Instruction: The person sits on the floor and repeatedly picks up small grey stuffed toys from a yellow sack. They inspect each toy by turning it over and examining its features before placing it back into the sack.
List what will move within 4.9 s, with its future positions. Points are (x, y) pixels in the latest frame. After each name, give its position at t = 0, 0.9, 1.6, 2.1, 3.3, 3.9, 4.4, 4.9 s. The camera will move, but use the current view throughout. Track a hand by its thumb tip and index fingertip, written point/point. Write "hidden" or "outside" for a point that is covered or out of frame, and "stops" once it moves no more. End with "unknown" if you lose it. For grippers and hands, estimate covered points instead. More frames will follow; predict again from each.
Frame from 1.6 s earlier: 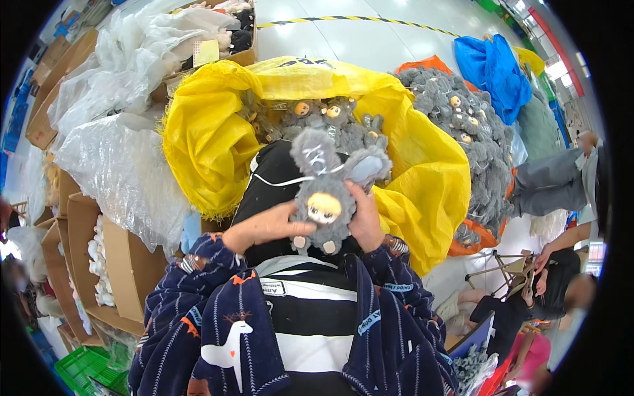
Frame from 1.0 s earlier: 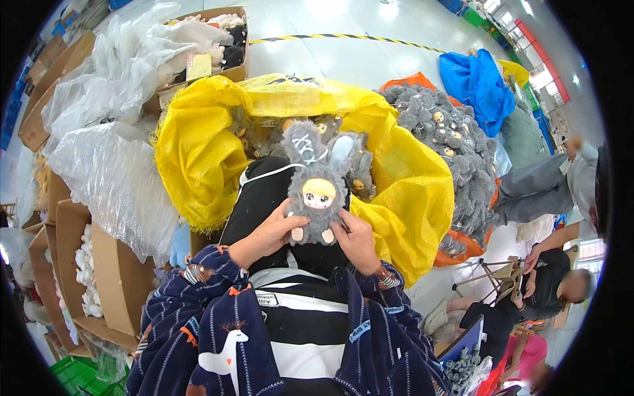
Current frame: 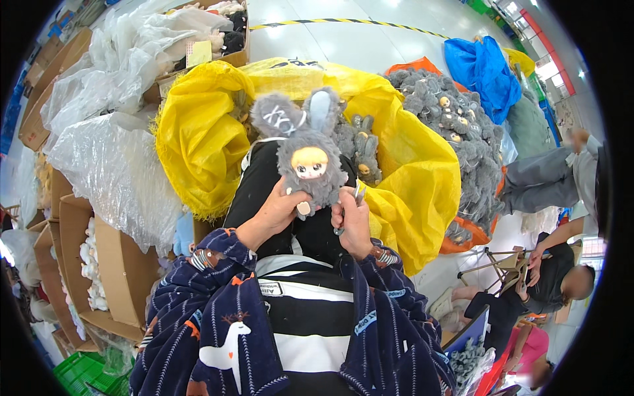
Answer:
grey plush bunny doll: hidden hidden (362, 133) (348, 146) (308, 187) (323, 198) (315, 169) (311, 155)
small metal thread snips: (355, 204) hidden (390, 149) (351, 169) (349, 177) (356, 176) (370, 189) (369, 195)
left hand: (311, 196)/(311, 173) (297, 156)/(305, 155) (317, 158)/(329, 156) (328, 168)/(339, 165) (308, 172)/(313, 166) (311, 235)/(313, 204) (311, 210)/(317, 191) (315, 198)/(311, 171)
right hand: (340, 195)/(338, 195) (319, 218)/(319, 204) (380, 145)/(381, 144) (346, 168)/(348, 168) (324, 174)/(323, 169) (331, 172)/(331, 163) (349, 191)/(348, 184) (349, 191)/(346, 182)

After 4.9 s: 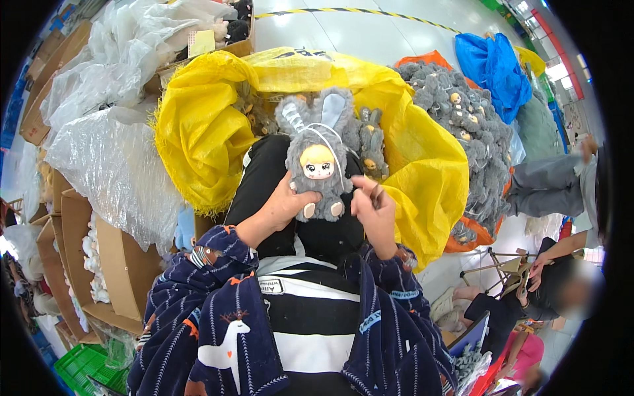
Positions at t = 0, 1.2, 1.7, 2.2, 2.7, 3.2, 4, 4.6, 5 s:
grey plush bunny doll: (317, 158) (309, 157) (482, 75) hidden hidden hidden hidden hidden hidden
grey plush bunny doll: (371, 161) (371, 161) (371, 161) (371, 161) (382, 145) (359, 140) (338, 189) (331, 173) (332, 168)
small metal thread snips: (376, 197) hidden (475, 155) (373, 152) (381, 153) (390, 166) hidden hidden (364, 200)
left hand: (320, 197)/(317, 168) (300, 158)/(308, 152) (315, 152)/(321, 148) (331, 164)/(340, 162) (333, 158)/(340, 156) (340, 170)/(337, 136) (320, 225)/(325, 195) (328, 198)/(328, 182) (330, 196)/(327, 177)
right hand: (356, 192)/(353, 182) (323, 208)/(324, 194) (464, 138)/(470, 133) (367, 150)/(368, 150) (374, 148)/(374, 146) (374, 152)/(378, 144) (354, 167)/(355, 159) (346, 203)/(347, 201) (351, 198)/(347, 195)

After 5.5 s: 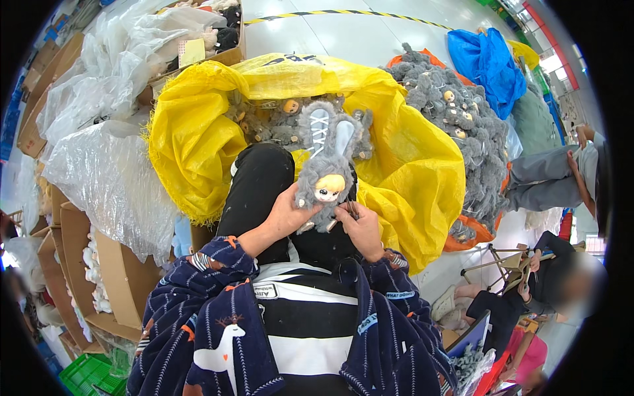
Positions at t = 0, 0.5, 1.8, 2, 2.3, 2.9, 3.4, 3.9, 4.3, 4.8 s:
grey plush bunny doll: (327, 181) (313, 170) (306, 162) (290, 165) (321, 164) hidden hidden hidden hidden hidden
grey plush bunny doll: hidden hidden hidden hidden hidden (333, 164) (328, 160) (320, 149) (317, 198) (321, 195)
small metal thread snips: (350, 212) (363, 207) hidden hidden hidden hidden (345, 165) (352, 169) (363, 177) (368, 185)
left hand: (323, 206)/(317, 184) (315, 197)/(311, 180) (313, 190)/(312, 165) (286, 171)/(294, 162) (298, 158)/(309, 159) (320, 165)/(331, 162) (325, 170)/(335, 166) (316, 146)/(324, 143) (314, 173)/(321, 163) (320, 203)/(316, 179)
right hand: (338, 210)/(338, 211) (355, 199)/(351, 210) (328, 213)/(344, 185) (313, 224)/(324, 202) (368, 193)/(363, 183) (342, 153)/(348, 157) (333, 164)/(336, 164) (326, 215)/(332, 196) (346, 173)/(344, 171) (341, 178)/(346, 166)

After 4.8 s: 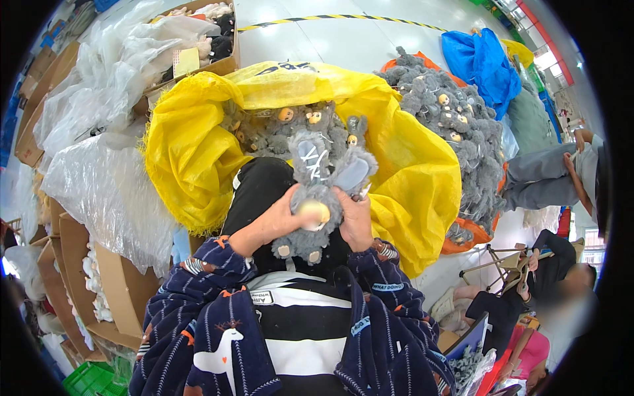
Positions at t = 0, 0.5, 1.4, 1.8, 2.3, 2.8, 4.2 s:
grey plush bunny doll: (316, 205) (321, 188) (306, 170) (394, 116) hidden hidden hidden
grey plush bunny doll: (315, 119) (315, 119) (315, 119) (315, 119) (317, 125) (337, 123) (303, 224)
small metal thread snips: (363, 194) (395, 185) (348, 216) hidden hidden hidden hidden
left hand: (315, 213)/(311, 189) (313, 227)/(318, 209) (315, 210)/(311, 190) (305, 192)/(304, 175) (312, 173)/(318, 171) (319, 177)/(324, 174) (289, 189)/(295, 176)
right hand: (335, 188)/(340, 175) (377, 174)/(379, 168) (332, 214)/(336, 211) (435, 152)/(426, 159) (332, 149)/(335, 153) (343, 117)/(347, 114) (322, 205)/(322, 196)

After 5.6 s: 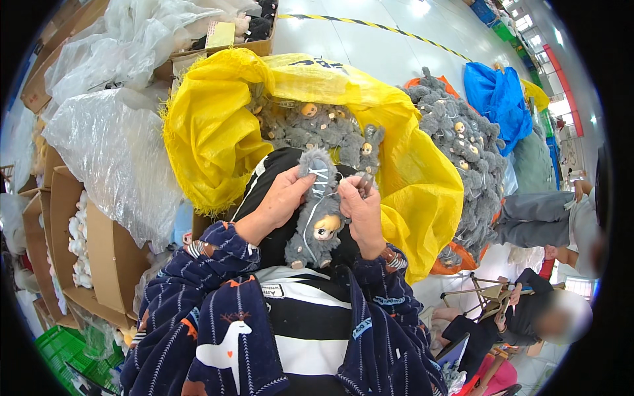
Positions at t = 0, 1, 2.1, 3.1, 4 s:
small metal thread snips: (365, 185) hidden (339, 178) hidden (387, 201)

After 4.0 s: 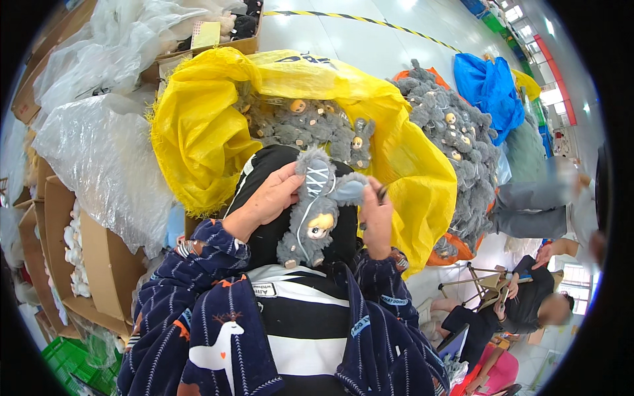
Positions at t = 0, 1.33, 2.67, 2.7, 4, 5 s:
grey plush bunny doll: (316, 218) (342, 198) (311, 155) (311, 152) (510, 133) hidden
grey plush bunny doll: (341, 143) (341, 143) (341, 143) (341, 143) (341, 143) (357, 136)
small metal thread snips: (380, 195) hidden (342, 216) (353, 208) (469, 189) (358, 163)
left hand: (305, 175)/(317, 167) (313, 232)/(316, 209) (315, 188)/(320, 177) (314, 187)/(319, 173) (315, 168)/(326, 159) (333, 182)/(342, 178)
right hand: (362, 189)/(361, 187) (342, 205)/(353, 185) (342, 206)/(341, 202) (340, 207)/(341, 203) (480, 170)/(474, 163) (362, 148)/(360, 148)

